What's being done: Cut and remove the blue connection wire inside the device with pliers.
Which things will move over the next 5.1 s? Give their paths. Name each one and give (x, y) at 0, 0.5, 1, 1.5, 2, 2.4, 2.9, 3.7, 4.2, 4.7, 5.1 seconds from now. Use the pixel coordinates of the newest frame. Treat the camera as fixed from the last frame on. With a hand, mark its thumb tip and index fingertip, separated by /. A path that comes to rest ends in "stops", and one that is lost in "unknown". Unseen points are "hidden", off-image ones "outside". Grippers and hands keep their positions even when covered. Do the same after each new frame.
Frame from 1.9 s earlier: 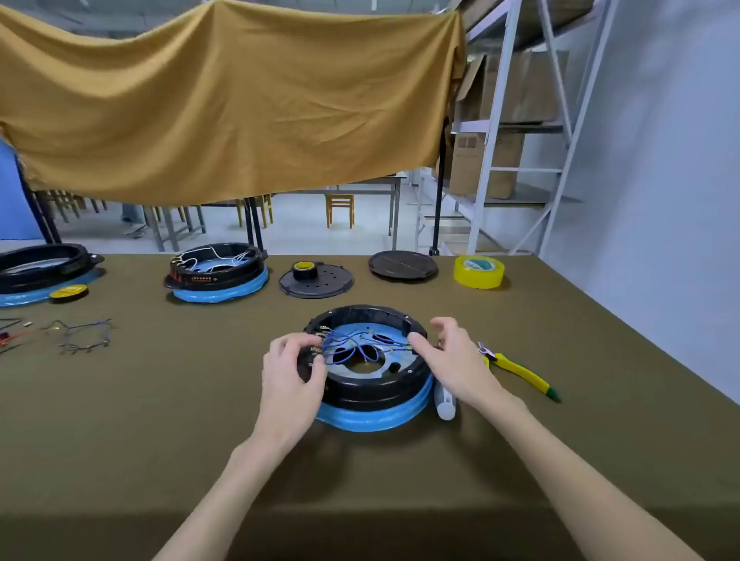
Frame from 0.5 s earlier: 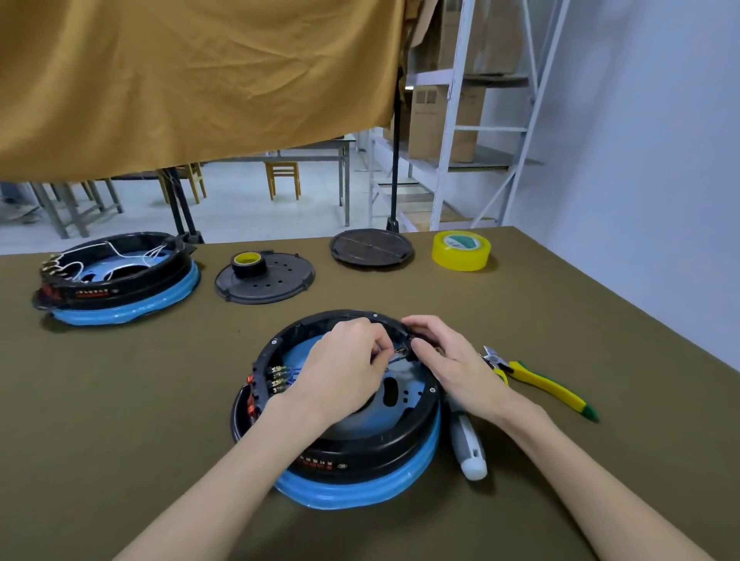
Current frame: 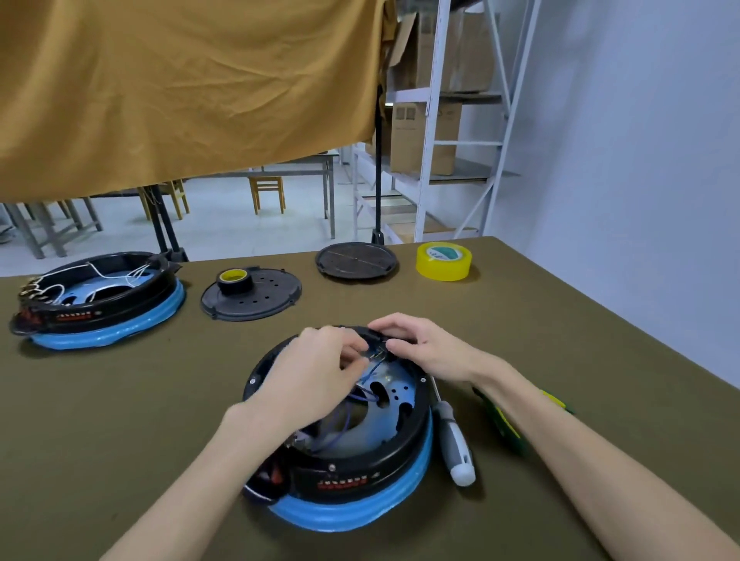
round black and blue device with blue wiring: (342, 426) (342, 452) (354, 450) (355, 439) (354, 438) (354, 437) (355, 437) (353, 436) (372, 407) (370, 409) (373, 418)
yellow and green cutting pliers: (509, 414) (509, 414) (509, 414) (509, 414) (509, 414) (509, 414) (509, 414) (509, 414) (508, 428) (482, 361) (409, 321)
left hand: (364, 349)/(371, 340) (289, 348)/(284, 337) (269, 376)/(285, 365) (267, 396)/(277, 348) (269, 400)/(286, 346) (269, 397)/(287, 345) (269, 397)/(285, 345) (270, 395)/(286, 344) (293, 365)/(320, 338) (289, 371)/(314, 341) (290, 371)/(312, 347)
right hand: (391, 343)/(375, 329) (350, 353)/(346, 346) (311, 375)/(321, 381) (298, 368)/(313, 374) (304, 367)/(310, 374) (303, 364)/(308, 373) (307, 365)/(313, 374) (305, 365)/(314, 375) (465, 347)/(473, 341) (478, 365)/(502, 363) (399, 313)/(430, 338)

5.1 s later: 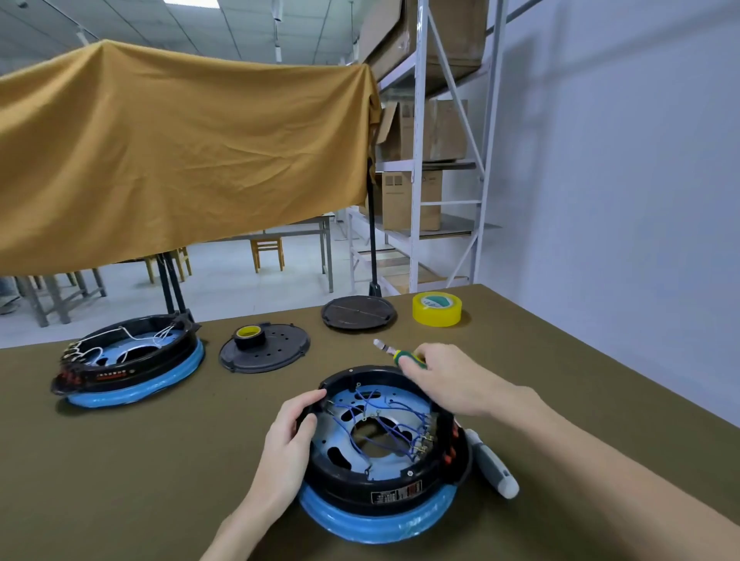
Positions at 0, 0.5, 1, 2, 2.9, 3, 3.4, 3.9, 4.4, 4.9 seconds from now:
yellow and green cutting pliers: (408, 361) (367, 405) (366, 408) (364, 400) (363, 403) (360, 402) (363, 402) (360, 403) (372, 386) (396, 358)
right hand: (399, 355)/(427, 375) (355, 418)/(381, 399) (353, 419)/(379, 398) (351, 409)/(379, 391) (349, 412)/(375, 392) (346, 412)/(374, 395) (348, 410)/(383, 402) (346, 414)/(378, 402) (356, 399)/(381, 383) (380, 360)/(405, 377)

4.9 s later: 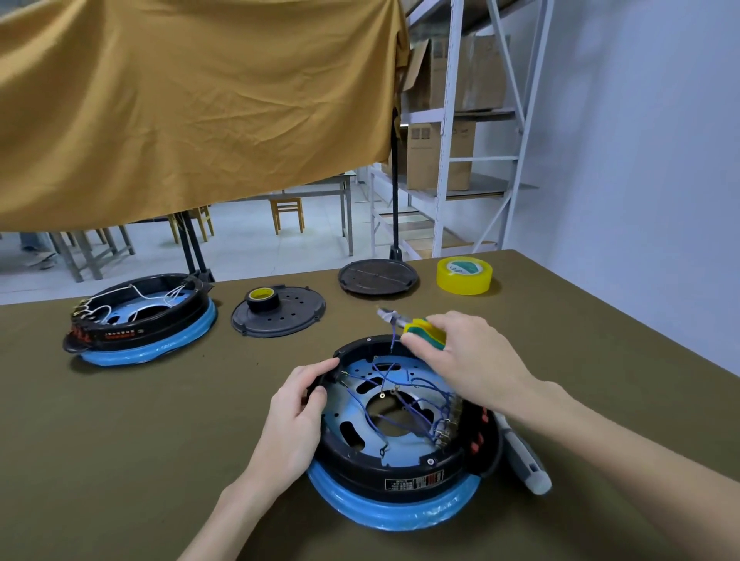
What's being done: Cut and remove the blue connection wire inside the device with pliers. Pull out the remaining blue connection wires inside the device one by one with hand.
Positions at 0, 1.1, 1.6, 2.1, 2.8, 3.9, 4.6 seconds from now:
yellow and green cutting pliers: (423, 332) (401, 395) (365, 394) (362, 395) (434, 315) (534, 374) (527, 382)
short blue wire piece: hidden hidden hidden hidden (409, 324) (480, 370) (480, 370)
right hand: (403, 333)/(431, 352) (378, 405)/(410, 386) (358, 402)/(393, 383) (356, 401)/(390, 381) (426, 308)/(450, 341) (503, 366)/(532, 369) (345, 373)/(344, 379)

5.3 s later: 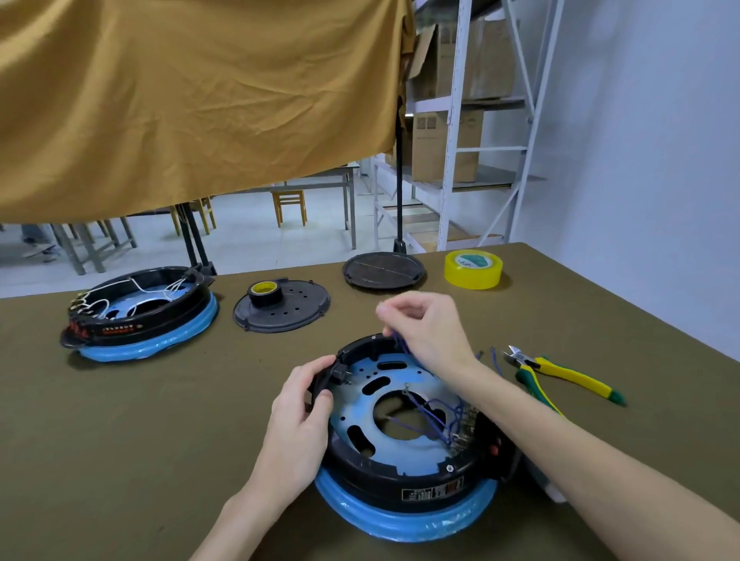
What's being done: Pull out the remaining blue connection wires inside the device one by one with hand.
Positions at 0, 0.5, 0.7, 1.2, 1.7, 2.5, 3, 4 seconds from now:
round black and blue device with blue wiring: (409, 436) (410, 435) (410, 435) (409, 430) (408, 438) (410, 472) (412, 472) (409, 484)
short blue wire with terminal: (399, 339) (402, 311) (403, 296) (404, 284) hidden hidden (476, 361) (476, 361)
left hand: (319, 388)/(336, 356) (321, 387)/(336, 353) (321, 388)/(336, 353) (324, 389)/(333, 350) (389, 360)/(400, 333) (379, 439)/(360, 360) (339, 381)/(350, 362) (318, 398)/(349, 369)
right hand: (381, 309)/(379, 320) (392, 291)/(392, 303) (395, 274)/(395, 285) (396, 264)/(399, 273) (441, 348)/(442, 345) (414, 362)/(401, 360) (381, 356)/(373, 352) (376, 386)/(373, 395)

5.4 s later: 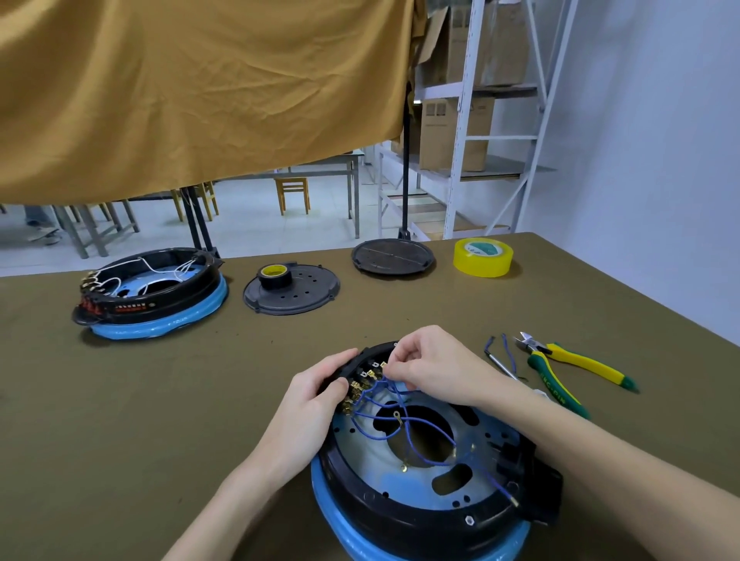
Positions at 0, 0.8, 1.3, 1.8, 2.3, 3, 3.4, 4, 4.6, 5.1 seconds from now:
left hand: (339, 378)/(362, 347) (346, 380)/(364, 346) (343, 378)/(358, 343) (341, 378)/(356, 341) (346, 389)/(353, 342) (342, 390)/(349, 342) (337, 392)/(348, 344) (326, 386)/(350, 343) (316, 387)/(352, 352) (319, 384)/(354, 352)
right hand: (382, 367)/(393, 380) (367, 384)/(367, 398) (361, 382)/(368, 397) (357, 383)/(369, 398) (357, 387)/(371, 400) (355, 383)/(371, 397) (355, 381)/(372, 394) (352, 402)/(356, 404) (346, 399)/(361, 411) (346, 400)/(361, 409)

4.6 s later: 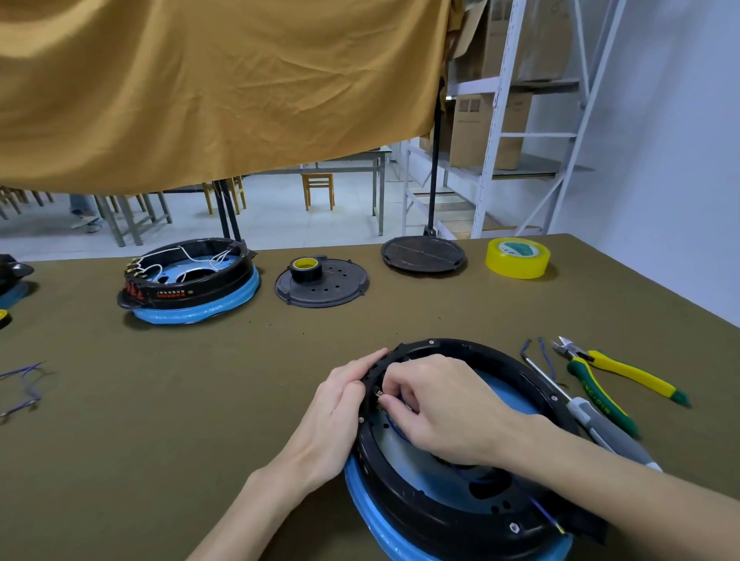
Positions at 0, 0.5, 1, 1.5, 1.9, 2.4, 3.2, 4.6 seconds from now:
gray and white screwdriver: (597, 422) (597, 422) (597, 422) (597, 422) (597, 422) (597, 422) (597, 422) (649, 430)
bent blue wire piece: hidden hidden hidden hidden hidden (410, 368) (532, 346) (519, 340)
left hand: (353, 381)/(388, 348) (355, 377)/(389, 348) (357, 379)/(392, 349) (357, 379)/(392, 349) (357, 381)/(394, 350) (356, 381)/(392, 352) (384, 379)/(410, 350) (383, 377)/(410, 347)
right hand: (383, 395)/(399, 407) (383, 395)/(398, 405) (385, 395)/(401, 401) (385, 397)/(402, 404) (387, 399)/(402, 406) (409, 367)/(423, 381) (520, 326)/(521, 332) (588, 357)/(604, 367)

